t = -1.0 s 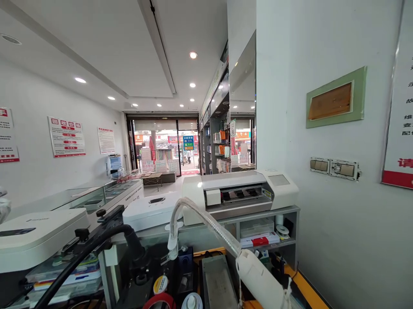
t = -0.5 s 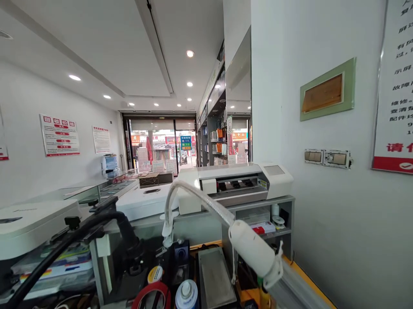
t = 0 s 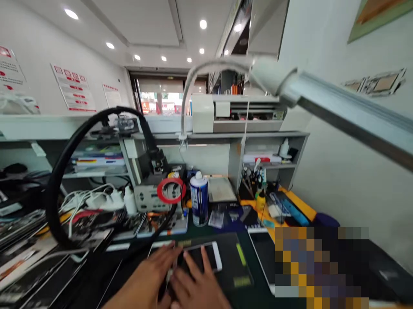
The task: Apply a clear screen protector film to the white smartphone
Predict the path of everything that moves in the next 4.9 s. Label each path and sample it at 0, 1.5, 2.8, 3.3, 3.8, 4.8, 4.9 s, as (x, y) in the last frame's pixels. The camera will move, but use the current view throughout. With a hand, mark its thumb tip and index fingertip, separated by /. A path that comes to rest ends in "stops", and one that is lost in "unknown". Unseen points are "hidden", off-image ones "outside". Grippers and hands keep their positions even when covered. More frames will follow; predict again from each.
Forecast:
small white cleaning wipe: hidden (211, 246) (169, 279) (183, 277) (216, 269) (214, 254) (216, 261)
left hand: (164, 291)/(180, 253) (178, 287)/(187, 252) unknown

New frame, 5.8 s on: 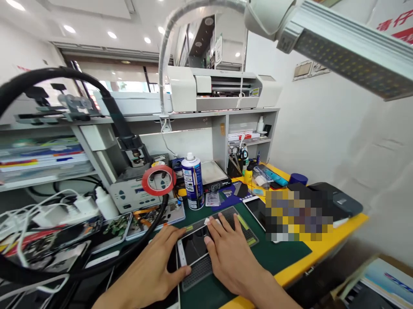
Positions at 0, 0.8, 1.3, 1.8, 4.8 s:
small white cleaning wipe: (207, 221) (177, 256) (180, 260) (218, 238) (224, 233)
left hand: (184, 263)/(188, 230) (169, 272)/(189, 237) (176, 271)/(188, 237) unknown
right hand: (205, 239)/(203, 223) (175, 280)/(171, 262) (178, 289)/(176, 263) (220, 259)/(210, 241) (227, 250)/(218, 237)

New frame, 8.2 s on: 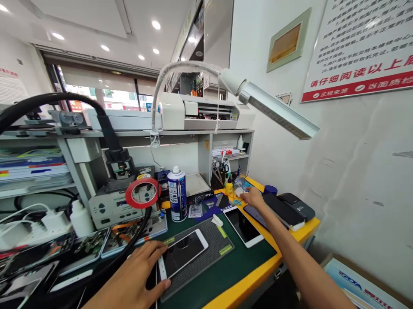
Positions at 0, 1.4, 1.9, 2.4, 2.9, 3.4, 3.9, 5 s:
clear screen protector film: (240, 186) (253, 168) (201, 206) (175, 230) (177, 244) (184, 248) stops
left hand: (167, 277)/(171, 249) (166, 274)/(171, 248) (157, 243)/(164, 232) (155, 236)/(159, 234) (157, 239)/(160, 242) (165, 274)/(163, 245) (162, 280)/(162, 252) (162, 278)/(164, 254)
right hand: (239, 190)/(241, 189) (259, 177)/(259, 173) (222, 206)/(216, 204) (194, 246)/(187, 216) (199, 237)/(188, 218) (208, 243)/(197, 227) (204, 246)/(193, 231) (209, 249)/(195, 233)

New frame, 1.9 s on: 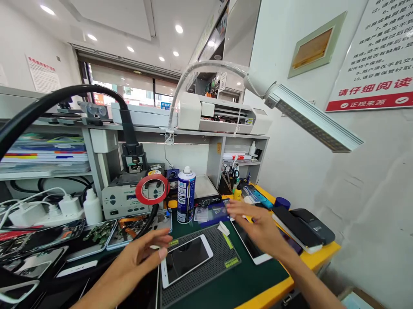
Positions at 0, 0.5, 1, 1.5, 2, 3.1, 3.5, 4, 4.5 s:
clear screen protector film: (212, 211) (183, 233) (184, 248) (189, 252) stops
left hand: (164, 244)/(172, 233) (163, 236)/(166, 234) (164, 239)/(166, 242) (169, 278)/(168, 246) (164, 283)/(166, 253) stops
right hand: (235, 214)/(228, 211) (202, 253)/(196, 219) (207, 244)/(196, 221) (215, 251)/(203, 231) (211, 254)/(199, 236) (215, 258)/(200, 237) stops

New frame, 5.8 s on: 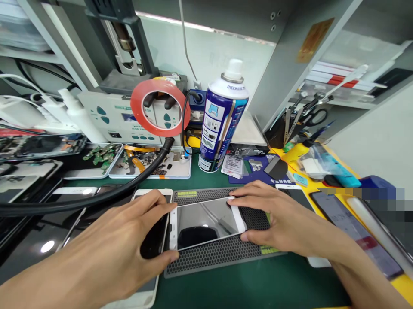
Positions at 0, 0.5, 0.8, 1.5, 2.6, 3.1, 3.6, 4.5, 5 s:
left hand: (174, 245)/(178, 205) (173, 243)/(178, 204) (172, 246)/(177, 203) (172, 244)/(177, 203) (172, 245)/(177, 203) (167, 246)/(179, 203) (173, 260)/(192, 224) (174, 264)/(190, 224) (154, 228)/(180, 216)
right hand: (245, 239)/(229, 204) (244, 238)/(230, 204) (244, 239)/(230, 204) (242, 240)/(229, 204) (242, 232)/(231, 213) (235, 225)/(228, 213) (232, 226)/(225, 212) (237, 211)/(214, 213) (231, 216)/(208, 213)

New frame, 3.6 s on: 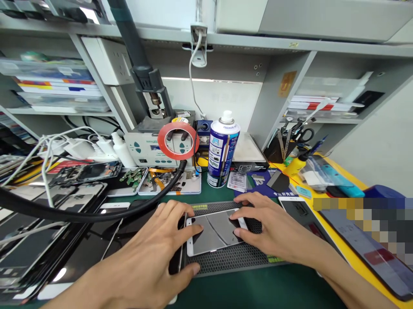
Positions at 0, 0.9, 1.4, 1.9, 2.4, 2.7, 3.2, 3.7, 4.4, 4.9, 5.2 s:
clear screen protector film: (216, 232) (216, 231) (214, 232) (212, 232) (213, 231) (218, 229) (218, 229) (218, 229) (222, 230) (222, 232) (224, 234)
left hand: (191, 260)/(204, 230) (192, 264)/(203, 231) (176, 232)/(195, 223) (175, 239)/(190, 243) (175, 240)/(190, 244) (176, 237)/(192, 240) (183, 236)/(210, 212) (194, 265)/(234, 227) (189, 263)/(229, 224) (192, 260)/(225, 224) (192, 260)/(225, 226)
right hand: (238, 232)/(232, 221) (241, 219)/(223, 221) (237, 223)/(217, 222) (227, 228)/(210, 219) (224, 221)/(208, 217) (245, 192)/(231, 196) (246, 195)/(239, 200) (250, 190)/(256, 203) (240, 211)/(239, 200) (243, 226)/(234, 202) (247, 223)/(236, 202)

